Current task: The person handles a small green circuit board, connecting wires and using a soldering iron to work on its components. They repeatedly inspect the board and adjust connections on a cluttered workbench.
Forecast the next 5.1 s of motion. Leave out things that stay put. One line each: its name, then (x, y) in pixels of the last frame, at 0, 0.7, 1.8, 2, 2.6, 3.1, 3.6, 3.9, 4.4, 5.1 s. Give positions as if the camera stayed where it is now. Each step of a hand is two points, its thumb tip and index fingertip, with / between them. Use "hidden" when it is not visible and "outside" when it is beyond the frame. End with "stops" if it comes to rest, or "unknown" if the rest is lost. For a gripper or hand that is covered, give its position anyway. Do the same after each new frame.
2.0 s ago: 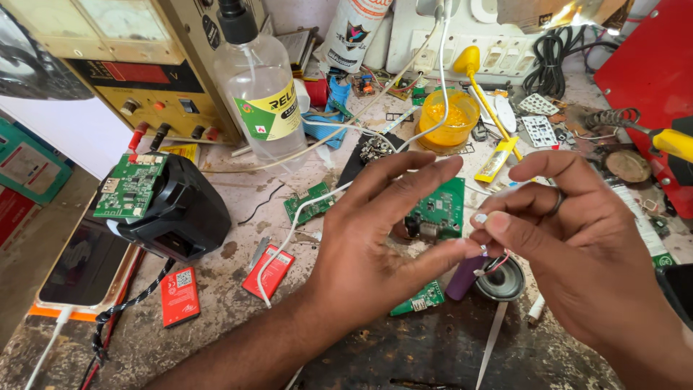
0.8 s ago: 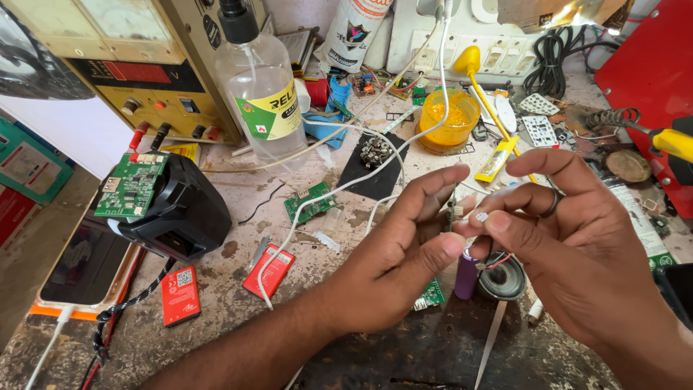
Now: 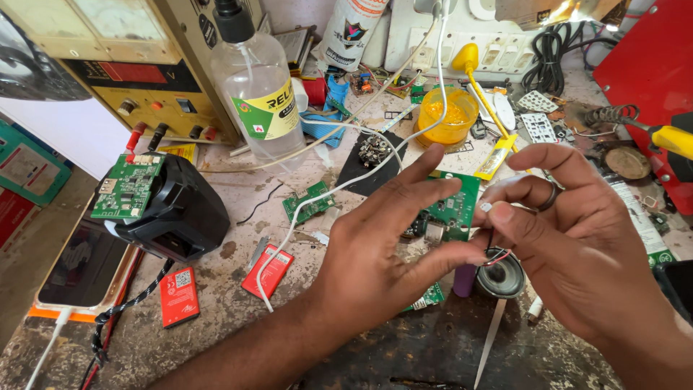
small green circuit board: (452, 207) (457, 201) (452, 210) (458, 207) (457, 213) (448, 222) (453, 229) stops
purple cylindrical battery with wire lead: (465, 275) (470, 269) (466, 272) (467, 269) (476, 278) (480, 282) (484, 277) (476, 267) (473, 262) (469, 263)
left hand: (472, 260)/(445, 191) (428, 214)/(439, 193) (435, 221)/(459, 176) (437, 228)/(460, 171) (440, 231)/(464, 168) (447, 288)/(450, 182) (457, 292)/(458, 187) (460, 293)/(461, 183) (464, 292)/(455, 190) (463, 289)/(464, 193)
right hand: (510, 206)/(509, 168) (509, 210)/(517, 169) (496, 223)/(504, 181) (505, 217)/(513, 173) (504, 229)/(515, 173) (490, 249)/(523, 199) (495, 243)/(538, 202) (496, 239)/(542, 197) (495, 236)/(538, 197) (488, 240)/(547, 226)

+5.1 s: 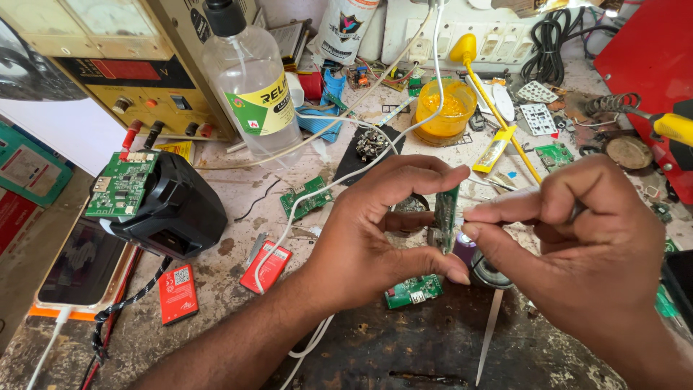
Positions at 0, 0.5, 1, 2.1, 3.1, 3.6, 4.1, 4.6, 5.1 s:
small green circuit board: (445, 217) (430, 219) (424, 218) (442, 216) (447, 229) (449, 234) (445, 230) (458, 238) (474, 201)
purple cylindrical battery with wire lead: (463, 250) (467, 277) stops
left hand: (460, 278)/(460, 181) (430, 269)/(455, 184) (419, 271)/(444, 190) (443, 257)/(456, 178) (453, 276)/(464, 190) (452, 286)/(468, 199) (455, 277)/(475, 180) (463, 298)/(467, 155) (455, 249)/(456, 170)
right hand: (486, 228)/(544, 213) (501, 211)/(492, 197) (492, 236)/(463, 215) (475, 221)/(470, 195) (486, 225)/(515, 187) (484, 227)/(515, 198) (491, 211)/(484, 185) (492, 220)/(482, 178) (502, 227)/(485, 172)

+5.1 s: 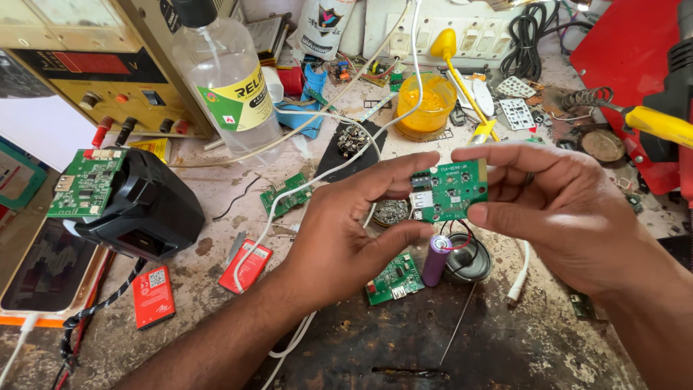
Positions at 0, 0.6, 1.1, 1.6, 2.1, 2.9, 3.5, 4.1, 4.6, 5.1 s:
small green circuit board: (449, 191) (460, 201) (458, 199) (460, 198) (459, 199) (459, 198) (455, 199) (458, 198) (457, 197) (461, 206)
left hand: (431, 239)/(430, 160) (438, 250)/(444, 163) (439, 241)/(436, 153) (430, 235)/(434, 157) (433, 236)/(437, 159) (429, 234)/(438, 158) (423, 234)/(434, 162) (425, 233)/(436, 160) (427, 229)/(439, 160) (441, 237)/(450, 173)
right hand: (478, 216)/(462, 163) (487, 190)/(468, 173) (492, 186)/(470, 172) (490, 189)/(471, 175) (488, 189)/(471, 176) (487, 190)/(471, 176) (486, 192)/(471, 180) (487, 190)/(471, 178) (487, 192)/(475, 176) (489, 194)/(479, 186)

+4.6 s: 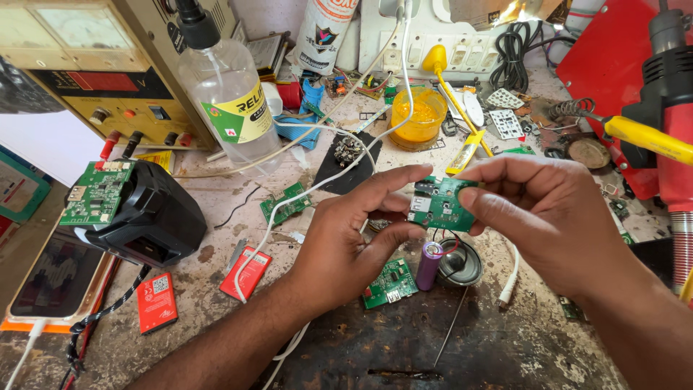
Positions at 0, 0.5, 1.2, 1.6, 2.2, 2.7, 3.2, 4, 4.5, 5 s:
small green circuit board: (443, 204) (446, 212) (448, 213) (445, 208) (427, 197) (429, 198) (433, 200) (438, 202) (433, 210) (440, 200)
left hand: (415, 234)/(424, 169) (428, 241)/(433, 182) (413, 239)/(425, 214) (408, 223)/(419, 202) (401, 211)/(406, 204) (404, 217)/(412, 204) (413, 226)/(426, 205) (408, 218)/(423, 198) (409, 225)/(413, 206) (422, 246)/(417, 186)
right hand: (471, 199)/(460, 184) (473, 201)/(464, 193) (476, 201)/(470, 195) (484, 186)/(469, 195) (466, 197)/(450, 188) (451, 190)/(439, 193) (460, 190)/(448, 187) (455, 209)/(444, 191) (448, 223)/(443, 204) (455, 210)/(455, 191)

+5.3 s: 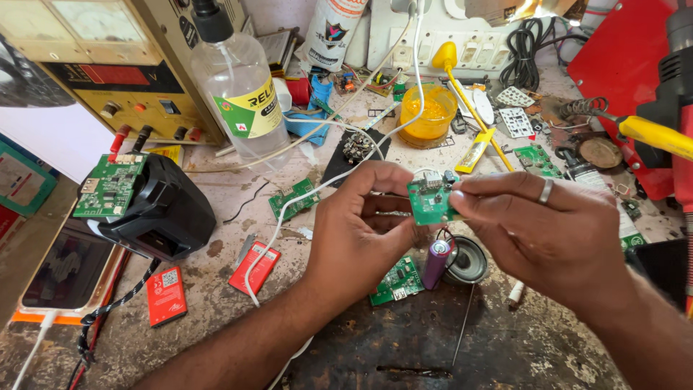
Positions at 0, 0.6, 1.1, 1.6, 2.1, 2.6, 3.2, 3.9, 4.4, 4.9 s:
left hand: (425, 220)/(411, 187) (433, 229)/(414, 159) (436, 235)/(409, 155) (424, 230)/(408, 143) (407, 232)/(423, 174) (417, 231)/(437, 166) (421, 239)/(425, 154) (432, 237)/(435, 159) stops
right hand: (467, 216)/(462, 200) (454, 243)/(451, 191) (460, 242)/(462, 165) (453, 249)/(467, 161) (491, 193)/(460, 180) (486, 211)/(460, 191) (479, 206)/(463, 195) (481, 204)/(465, 192) stops

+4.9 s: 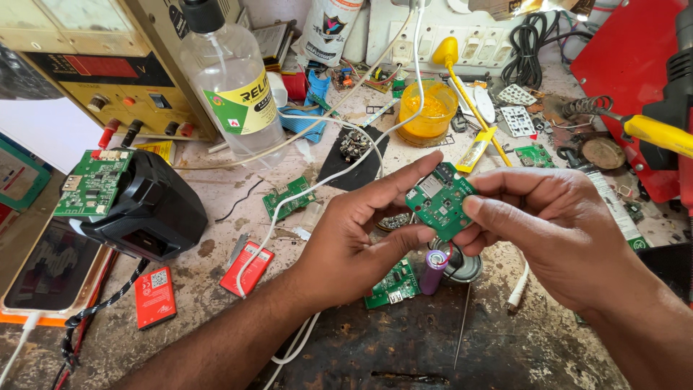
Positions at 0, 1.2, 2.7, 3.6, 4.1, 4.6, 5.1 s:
small green circuit board: (443, 202) (426, 197) (423, 197) (423, 198) (425, 197) (432, 197) (435, 197)
left hand: (429, 241)/(435, 158) (435, 211)/(434, 163) (430, 209)/(432, 163) (430, 209)/(432, 164) (432, 209)/(432, 160) (419, 205)/(427, 172) (421, 208)/(429, 171)
right hand: (482, 204)/(467, 190) (473, 204)/(449, 191) (476, 207)/(446, 187) (475, 207)/(447, 188) (468, 211)/(443, 195) (473, 204)/(455, 186) (478, 203)/(458, 184)

